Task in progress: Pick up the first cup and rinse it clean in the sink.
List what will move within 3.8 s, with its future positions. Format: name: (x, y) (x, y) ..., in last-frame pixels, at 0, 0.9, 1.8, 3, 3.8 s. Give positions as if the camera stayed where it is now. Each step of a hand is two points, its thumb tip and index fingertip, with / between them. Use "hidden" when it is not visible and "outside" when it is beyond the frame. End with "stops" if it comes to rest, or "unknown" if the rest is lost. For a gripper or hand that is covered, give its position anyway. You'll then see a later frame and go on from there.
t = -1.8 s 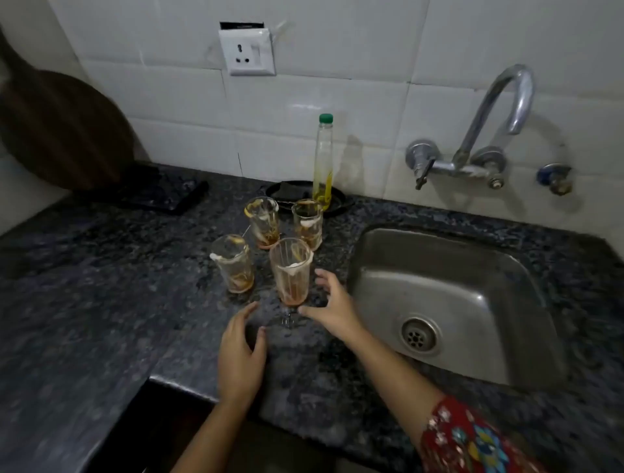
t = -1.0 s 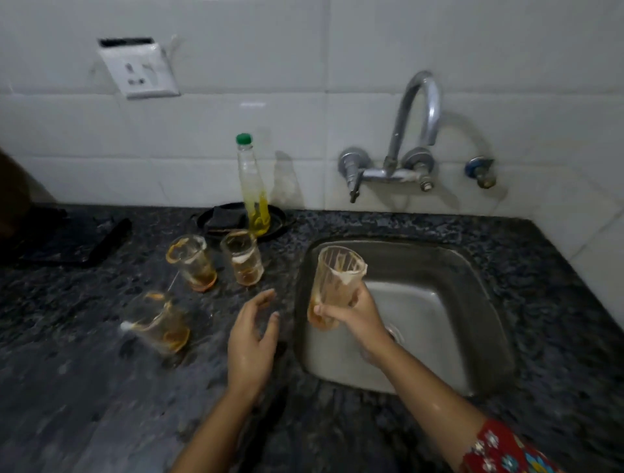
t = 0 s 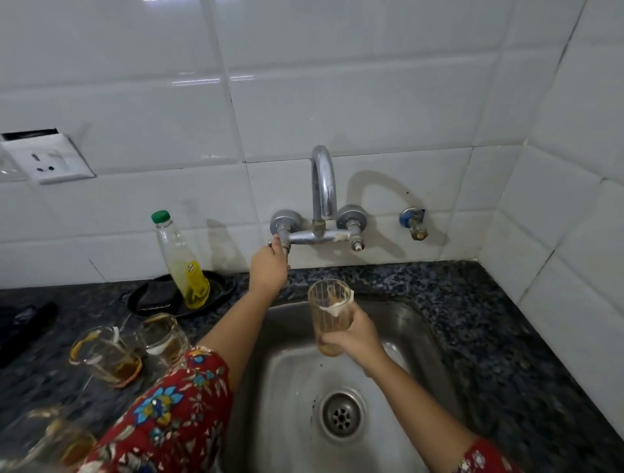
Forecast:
tall ribbed clear glass: (331, 316) (316, 309) (329, 318) (330, 312) (326, 333)
left hand: (275, 237)/(284, 251) (316, 347)/(323, 313) (333, 351)/(336, 312) (343, 336)/(336, 307) (331, 362)/(329, 327)
right hand: (319, 338)/(331, 311) (342, 327)/(310, 309) (348, 332)/(341, 331) (340, 338)/(340, 334) (325, 356)/(312, 354)

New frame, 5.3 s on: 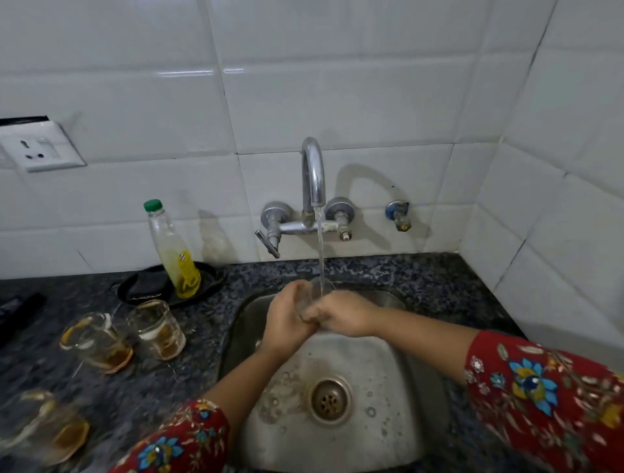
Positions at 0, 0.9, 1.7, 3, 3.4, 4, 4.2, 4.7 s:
tall ribbed clear glass: (312, 300) (308, 329) (317, 326) (310, 316) (311, 309) (310, 325) (293, 361) (321, 322)
left hand: (319, 314)/(314, 292) (302, 348)/(308, 310) (339, 330)/(338, 309) (334, 321)/(327, 296) (335, 320)/(327, 291) (322, 348)/(318, 306) (303, 380)/(298, 349) (326, 297)/(335, 306)
right hand: (318, 318)/(317, 327) (315, 324)/(306, 322) (319, 281)/(322, 298) (309, 272)/(315, 303) (310, 270)/(316, 298) (324, 288)/(316, 309) (315, 333)/(309, 344) (312, 305)/(321, 293)

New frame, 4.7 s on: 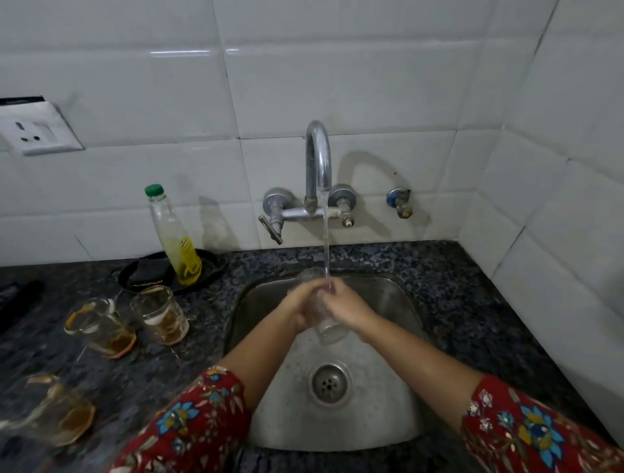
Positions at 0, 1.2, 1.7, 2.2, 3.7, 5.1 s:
tall ribbed clear glass: (323, 308) (323, 281) (318, 292) (307, 279) (322, 315) (335, 318)
left hand: (327, 284)/(336, 293) (322, 254)/(329, 258) (296, 258)/(308, 273) (287, 264)/(313, 278) (334, 293)/(317, 262) (334, 263)/(330, 271)
right hand: (314, 292)/(322, 280) (322, 308)/(314, 313) (317, 292)/(320, 299) (303, 293)/(327, 264) (308, 337)/(314, 304) (316, 325)/(324, 306)

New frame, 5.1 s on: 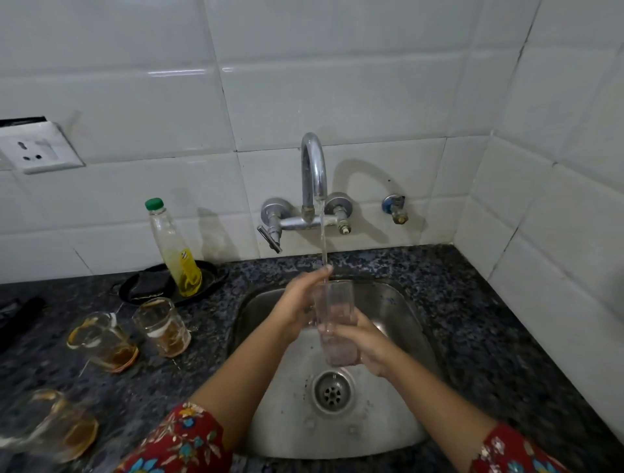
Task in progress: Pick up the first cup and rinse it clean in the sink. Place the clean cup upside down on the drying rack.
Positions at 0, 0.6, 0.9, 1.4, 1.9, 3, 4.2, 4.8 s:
tall ribbed clear glass: (336, 323) (326, 312) (334, 333) (354, 309) (331, 310) outside outside outside
left hand: (334, 269)/(330, 276) (295, 237)/(269, 217) (313, 272)/(296, 255) (324, 332)/(320, 319) (293, 321)/(293, 310) outside outside outside
right hand: (318, 331)/(325, 312) (310, 333)/(321, 302) (332, 359)/(336, 327) (343, 322)/(353, 279) (315, 313)/(334, 278) outside outside outside/(64, 388)

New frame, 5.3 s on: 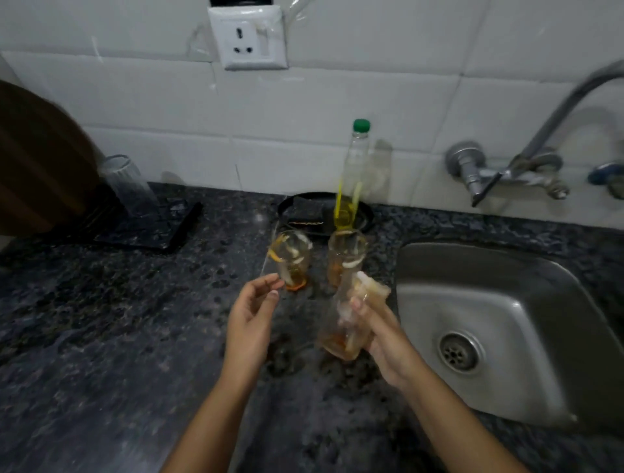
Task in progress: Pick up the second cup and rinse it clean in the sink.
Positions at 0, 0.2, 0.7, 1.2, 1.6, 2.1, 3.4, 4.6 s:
clear glass with orange-smeared rim: (355, 315) (450, 308) (545, 281) (541, 269) (533, 260) (507, 262) (511, 259) (515, 267)
metal tap lever handle: (487, 189) (487, 189) (489, 183) (470, 186) (479, 190) stops
left hand: (274, 290)/(280, 276) (371, 270)/(376, 258) (512, 179)/(477, 188) (470, 175)/(451, 187) (515, 291)/(509, 245) (504, 286)/(498, 256) (538, 272)/(522, 257) (526, 290)/(513, 264)
right hand: (351, 304)/(345, 287) (456, 292)/(430, 282) (537, 268)/(529, 255) (531, 260)/(530, 243) (531, 263)/(532, 240) (552, 274)/(519, 272) (524, 281)/(514, 282) (525, 295)/(500, 287)

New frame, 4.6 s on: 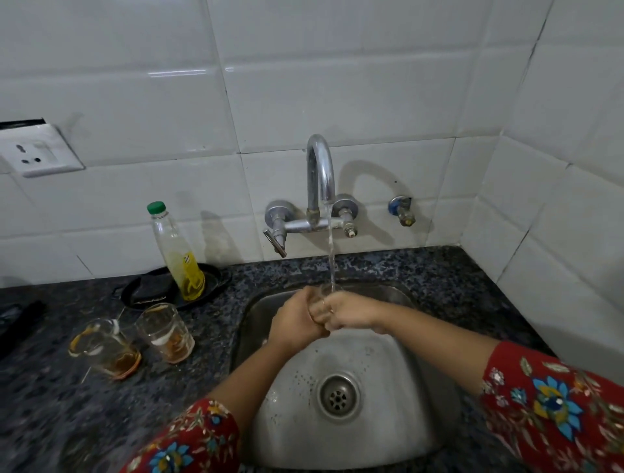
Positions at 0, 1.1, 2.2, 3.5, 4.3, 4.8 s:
clear glass with orange-smeared rim: (322, 304) (323, 299) (321, 307) (319, 307) (318, 306) (312, 343)
left hand: (333, 325)/(323, 301) (334, 309)/(331, 289) (334, 322)/(338, 301) (340, 315)/(337, 296) (337, 313)/(337, 288) (333, 316)/(336, 334)
right hand: (328, 331)/(309, 327) (335, 317)/(324, 324) (329, 293)/(332, 305) (326, 273)/(326, 292) (320, 266)/(321, 290) (318, 306)/(311, 311)

